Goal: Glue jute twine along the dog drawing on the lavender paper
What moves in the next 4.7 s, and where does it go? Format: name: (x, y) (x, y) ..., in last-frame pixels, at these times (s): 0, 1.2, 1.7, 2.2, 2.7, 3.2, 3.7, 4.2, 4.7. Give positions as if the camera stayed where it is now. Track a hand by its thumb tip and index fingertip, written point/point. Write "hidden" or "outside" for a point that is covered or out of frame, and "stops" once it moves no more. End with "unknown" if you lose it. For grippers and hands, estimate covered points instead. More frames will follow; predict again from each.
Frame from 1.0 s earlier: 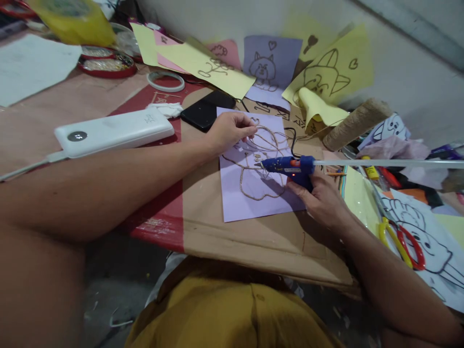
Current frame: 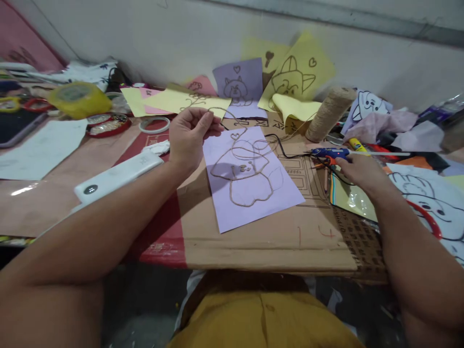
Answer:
lavender paper with dog drawing: (249, 175) (248, 174) (248, 173) (244, 179) (242, 180) (253, 152) (253, 153) (250, 164) (252, 164)
blue hot glue gun: (331, 154) (335, 162) stops
strand of jute twine: (248, 148) hidden (268, 156) (271, 163) (268, 167) hidden hidden hidden hidden
left hand: (212, 114)/(212, 119) (224, 152)/(220, 147) (223, 149)/(218, 139) (228, 147)/(225, 143) (226, 144)/(226, 142) (225, 129)/(222, 126) (233, 140)/(231, 142) (236, 149)/(233, 148) (233, 150)/(234, 146)

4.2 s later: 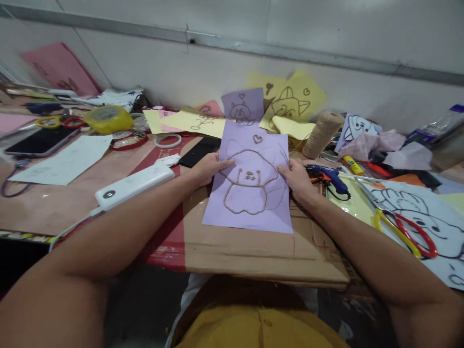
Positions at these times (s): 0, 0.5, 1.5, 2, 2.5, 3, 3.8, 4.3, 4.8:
lavender paper with dog drawing: (251, 177) (252, 177) (259, 180) (256, 183) (256, 191) (255, 188) (253, 179) (247, 172) (251, 161)
strand of jute twine: hidden hidden (264, 201) (264, 201) (265, 200) (264, 194) (283, 156) (295, 177) (294, 171)
left hand: (238, 163)/(236, 162) (235, 164)/(236, 160) (249, 168)/(251, 169) (250, 169)/(254, 174) (249, 169)/(252, 174) (248, 168)/(252, 172) (240, 168)/(242, 161) (232, 163)/(234, 156) (232, 157)/(232, 150)
right hand: (276, 167)/(277, 164) (277, 167)/(280, 163) (256, 187)/(254, 187) (254, 188)/(255, 187) (257, 188)/(255, 186) (260, 185)/(256, 184) (284, 166)/(288, 156) (297, 152)/(290, 163) (280, 160)/(282, 159)

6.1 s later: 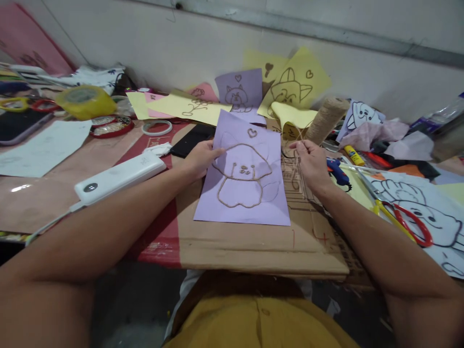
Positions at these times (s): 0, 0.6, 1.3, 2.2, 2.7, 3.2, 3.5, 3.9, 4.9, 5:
lavender paper with dog drawing: (245, 169) (243, 184) stops
blue hot glue gun: (336, 170) (336, 170) (336, 170) (336, 170) (336, 170) (327, 165) (334, 157) (358, 135) (301, 153) (302, 153)
strand of jute twine: (296, 148) (260, 157) (258, 167) (274, 173) (274, 175) (265, 175) (267, 175) (265, 174) stops
left hand: (227, 151)/(229, 150) (247, 154)/(248, 153) (260, 162)/(256, 165) (281, 167)/(272, 173) (282, 170)/(271, 173) (265, 157)/(256, 162) (250, 144)/(244, 149) (248, 144)/(243, 148) (253, 155)/(251, 160) (254, 155)/(251, 160)
right hand: (296, 142)/(290, 149) (271, 161)/(269, 168) (260, 175)/(259, 181) (279, 155)/(278, 159) (277, 156)/(280, 169) (332, 157)/(340, 163) (337, 169)/(340, 167) (341, 155)/(351, 146) (296, 170)/(297, 163) (296, 171)/(298, 163)

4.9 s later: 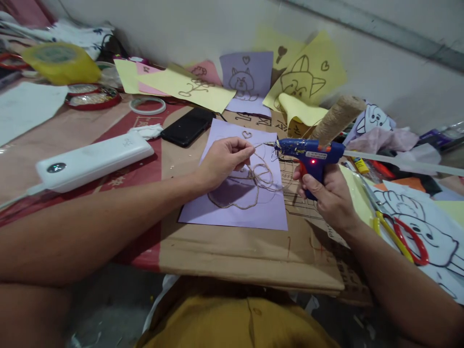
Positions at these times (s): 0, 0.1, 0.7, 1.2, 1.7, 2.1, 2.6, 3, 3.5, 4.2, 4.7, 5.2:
blue hot glue gun: (312, 155) (312, 155) (312, 154) (311, 156) (312, 155) (328, 145) (331, 155) (334, 162) (336, 169) stops
strand of jute twine: (261, 173) (261, 173) (261, 173) (261, 174) (262, 173) (261, 173) (261, 173) (262, 174) (266, 176) (267, 181) (270, 177) (266, 174)
left hand: (255, 150)/(252, 156) (255, 151)/(252, 155) (257, 150)/(253, 155) (258, 152)/(253, 156) (259, 151)/(253, 158) (260, 149)/(254, 155) (261, 150)/(256, 156) (267, 156)/(261, 159) (274, 161)/(268, 170) (278, 177)/(271, 180) (274, 165)/(263, 164) (265, 154)/(259, 156)
right hand: (301, 174)/(303, 165) (302, 174)/(304, 165) (301, 175)/(305, 166) (300, 175)/(304, 165) (301, 175)/(305, 166) (319, 157)/(320, 160) unknown

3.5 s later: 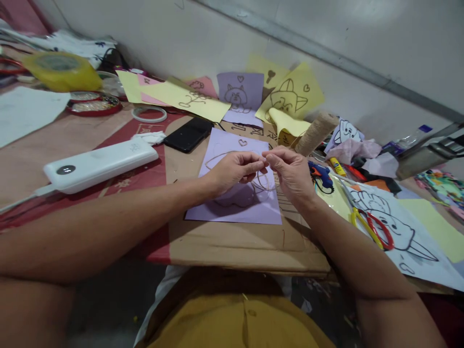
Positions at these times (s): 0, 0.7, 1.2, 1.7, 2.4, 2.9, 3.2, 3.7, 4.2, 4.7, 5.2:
strand of jute twine: (263, 176) (264, 180) (266, 178) (262, 175) (237, 164) (238, 167) (238, 167) (240, 167) (239, 169) (242, 167) (245, 163)
left hand: (270, 163)/(264, 172) (273, 176)/(267, 180) (269, 167)/(260, 167) (262, 158)/(257, 160) (229, 162)/(233, 161) (223, 164)/(234, 169) (224, 163)/(233, 169) (224, 165)/(236, 170) (224, 165)/(236, 170) (231, 154)/(235, 152) (242, 161)/(245, 161)
right hand: (265, 157)/(264, 158) (265, 164)/(266, 171) (273, 156)/(266, 158) (267, 164)/(267, 165) (244, 165)/(241, 165) (243, 167)/(240, 169) (244, 167)/(240, 168) (244, 168)/(240, 166) (245, 169)/(240, 170) (244, 169)/(243, 169) (248, 162)/(246, 161)

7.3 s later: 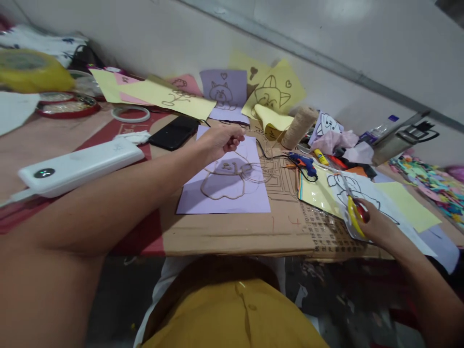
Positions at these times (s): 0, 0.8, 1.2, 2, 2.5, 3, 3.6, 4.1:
strand of jute twine: (251, 170) (247, 165) (249, 168) (249, 169) (250, 170) (250, 171) (250, 170) (262, 168)
yellow and red scissors: (352, 205) (277, 171) (276, 172) (274, 172) (275, 172) (278, 175) (281, 172) (288, 187)
left hand: (243, 136)/(239, 134) (238, 124)/(235, 126) (241, 130)/(238, 132) (248, 139)/(246, 140) (248, 138)/(248, 141) (251, 142)/(250, 144) (256, 140)/(257, 144) (275, 157)/(266, 165)
right hand: (352, 215)/(355, 200) (274, 178)/(271, 166) (272, 176)/(270, 166) (273, 178)/(269, 167) (276, 180)/(271, 167) (279, 183)/(274, 173) (284, 179)/(283, 170) (270, 157)/(269, 157)

